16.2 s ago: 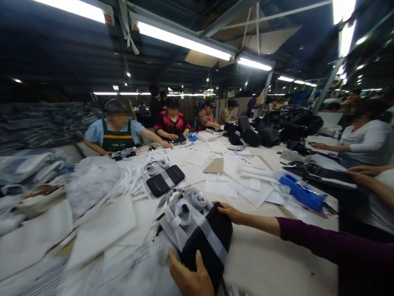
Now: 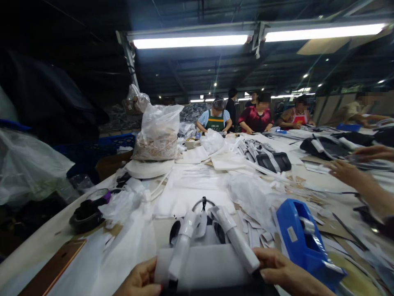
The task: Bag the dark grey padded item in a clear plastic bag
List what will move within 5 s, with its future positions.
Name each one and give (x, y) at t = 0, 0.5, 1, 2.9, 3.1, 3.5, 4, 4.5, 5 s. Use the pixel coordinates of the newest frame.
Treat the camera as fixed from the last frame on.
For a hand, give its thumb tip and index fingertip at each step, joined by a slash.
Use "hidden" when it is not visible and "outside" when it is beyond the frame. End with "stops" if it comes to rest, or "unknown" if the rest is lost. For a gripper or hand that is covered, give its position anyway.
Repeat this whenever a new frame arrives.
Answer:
dark grey padded bag with wrapped straps: (206, 263) (206, 260) (206, 257) (209, 265) (208, 268) (208, 271) (206, 264) (213, 263) (209, 262)

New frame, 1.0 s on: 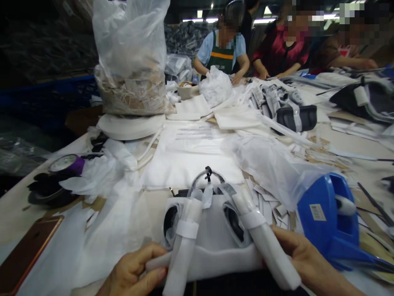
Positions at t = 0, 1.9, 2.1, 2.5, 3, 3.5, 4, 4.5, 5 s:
dark grey padded bag with wrapped straps: (212, 251) (215, 251) (212, 249) (213, 257) (211, 252) (220, 253) (216, 254) (217, 249) (216, 256)
right hand: (263, 267)/(262, 258) (255, 268)/(248, 262) (248, 257)/(252, 243) (252, 256)/(266, 234) (205, 280)/(196, 260) (204, 279)/(196, 262) (203, 281)/(199, 264) (205, 279)/(198, 261) (208, 285)/(198, 264)

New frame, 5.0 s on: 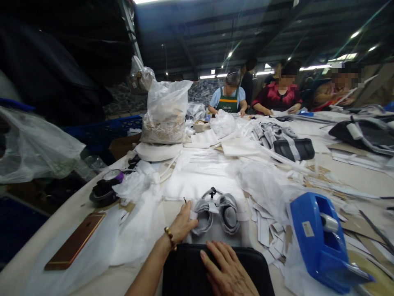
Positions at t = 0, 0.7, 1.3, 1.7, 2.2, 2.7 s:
right hand: (208, 270)/(202, 252) (240, 237)/(241, 224) (239, 210)/(235, 208) (234, 214)/(236, 209) (240, 218)/(238, 211) (236, 218)/(236, 209)

